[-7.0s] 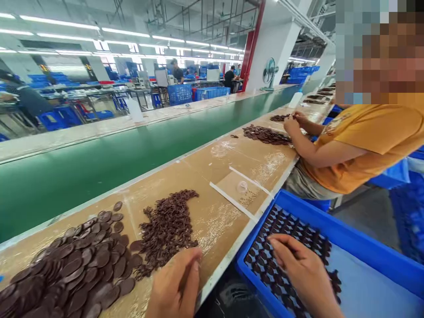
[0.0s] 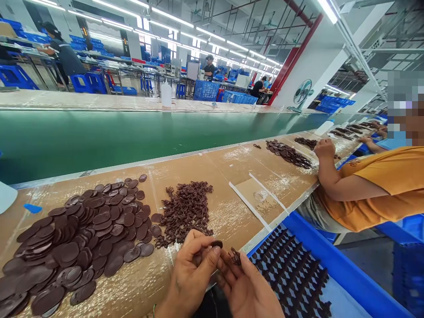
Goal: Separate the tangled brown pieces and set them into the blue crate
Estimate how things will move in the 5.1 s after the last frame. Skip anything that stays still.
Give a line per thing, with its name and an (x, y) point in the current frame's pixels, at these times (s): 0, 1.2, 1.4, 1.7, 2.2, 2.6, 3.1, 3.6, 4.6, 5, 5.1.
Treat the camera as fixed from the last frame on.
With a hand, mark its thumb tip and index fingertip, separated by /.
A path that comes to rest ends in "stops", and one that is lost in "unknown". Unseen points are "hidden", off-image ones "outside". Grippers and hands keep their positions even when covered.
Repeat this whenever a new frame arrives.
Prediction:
small brown molded piece: (235, 257) (208, 245) (207, 245) (208, 246) (211, 250) (212, 254) (211, 253) (211, 252) (217, 252) stops
flat brown oval piece: (216, 244) (204, 240) (203, 241) (203, 243) (206, 252) (205, 265) (204, 264) (203, 263) (211, 250) stops
left hand: (216, 249)/(218, 248) (209, 244)/(206, 253) (208, 245)/(207, 251) (207, 245)/(209, 250) (210, 254)/(216, 247) (213, 260)/(217, 253) (214, 260)/(216, 252) (212, 261)/(213, 259) (214, 264)/(216, 246) (217, 264)/(221, 252) (217, 264)/(222, 252)
right hand: (242, 253)/(228, 252) (210, 246)/(206, 249) (209, 245)/(206, 246) (211, 244)/(207, 253) (215, 246)/(212, 265) (214, 248)/(209, 258) (213, 248)/(206, 256) (214, 247)/(204, 255) (220, 249)/(219, 266) stops

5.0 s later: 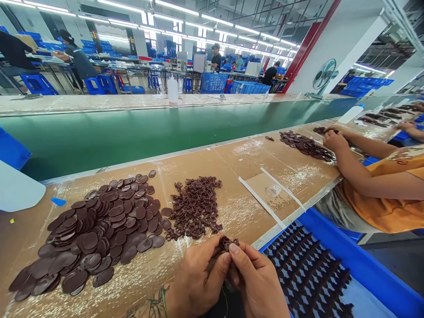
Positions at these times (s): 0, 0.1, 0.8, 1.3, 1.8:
right hand: (231, 242)/(228, 260) (230, 242)/(227, 261) (227, 242)/(228, 268) (228, 245)/(227, 269) (226, 240)/(224, 251)

